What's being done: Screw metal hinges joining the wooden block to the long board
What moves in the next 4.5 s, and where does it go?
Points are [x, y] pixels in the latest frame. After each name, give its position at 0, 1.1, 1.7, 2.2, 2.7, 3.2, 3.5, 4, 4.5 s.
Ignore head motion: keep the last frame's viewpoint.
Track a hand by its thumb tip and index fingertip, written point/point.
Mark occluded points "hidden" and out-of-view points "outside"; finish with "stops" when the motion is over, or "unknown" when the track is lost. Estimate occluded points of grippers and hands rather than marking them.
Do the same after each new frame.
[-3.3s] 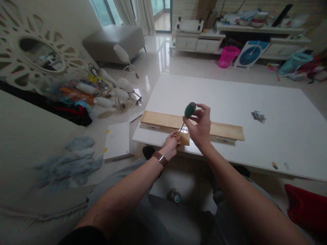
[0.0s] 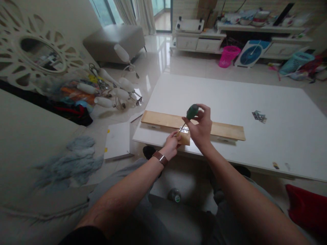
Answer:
green-handled screwdriver: [191, 115] [183, 113] [188, 114] [191, 116] [189, 113] [188, 112] [191, 113] [190, 113] [195, 118]
right hand: [184, 118]/[194, 107] [179, 119]/[183, 111] [183, 119]/[187, 113] [183, 118]/[191, 109] [183, 119]/[190, 107] [183, 118]/[192, 108] [184, 118]/[193, 107] stops

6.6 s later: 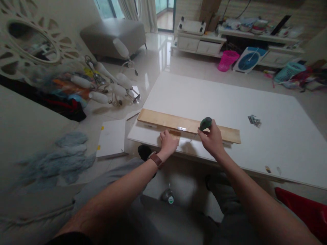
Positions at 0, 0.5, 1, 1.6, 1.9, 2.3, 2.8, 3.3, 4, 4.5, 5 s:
green-handled screwdriver: [204, 125] [215, 132] [236, 142] [254, 147] [249, 149] [284, 177] [276, 148] [217, 109] [209, 110] [202, 109] [198, 111]
right hand: [198, 130]/[203, 127] [209, 133]/[212, 132] [229, 145]/[233, 144] [247, 151]/[250, 149] [244, 153]/[247, 149] [272, 180]/[272, 172] [259, 149]/[265, 145] [207, 110]/[212, 110] [203, 114]/[208, 109] [198, 114]/[202, 107] [196, 117]/[198, 108]

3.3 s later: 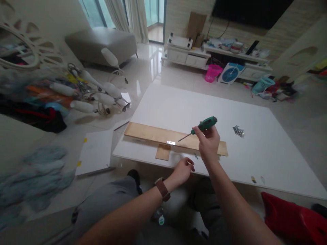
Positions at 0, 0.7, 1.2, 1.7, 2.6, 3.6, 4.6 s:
green-handled screwdriver: [203, 126] [196, 128] [190, 125] [185, 127] stops
left hand: [191, 166]/[193, 163] [180, 137]/[180, 136] [183, 135]/[187, 131] [185, 136]/[188, 131] [182, 136]/[186, 132] [182, 137]/[182, 133] [183, 139]/[184, 129]
right hand: [194, 127]/[199, 126] [190, 133]/[194, 127] [186, 131]/[189, 124] [183, 134]/[185, 125] [180, 134]/[183, 126] [180, 134]/[187, 126] [181, 134]/[186, 127]

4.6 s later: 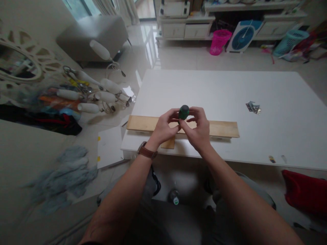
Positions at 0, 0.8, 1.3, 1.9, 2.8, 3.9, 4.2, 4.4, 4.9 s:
right hand: [180, 120]/[186, 111] [179, 121]/[184, 111] [181, 120]/[186, 111] [181, 120]/[185, 111] [182, 126]/[180, 118] stops

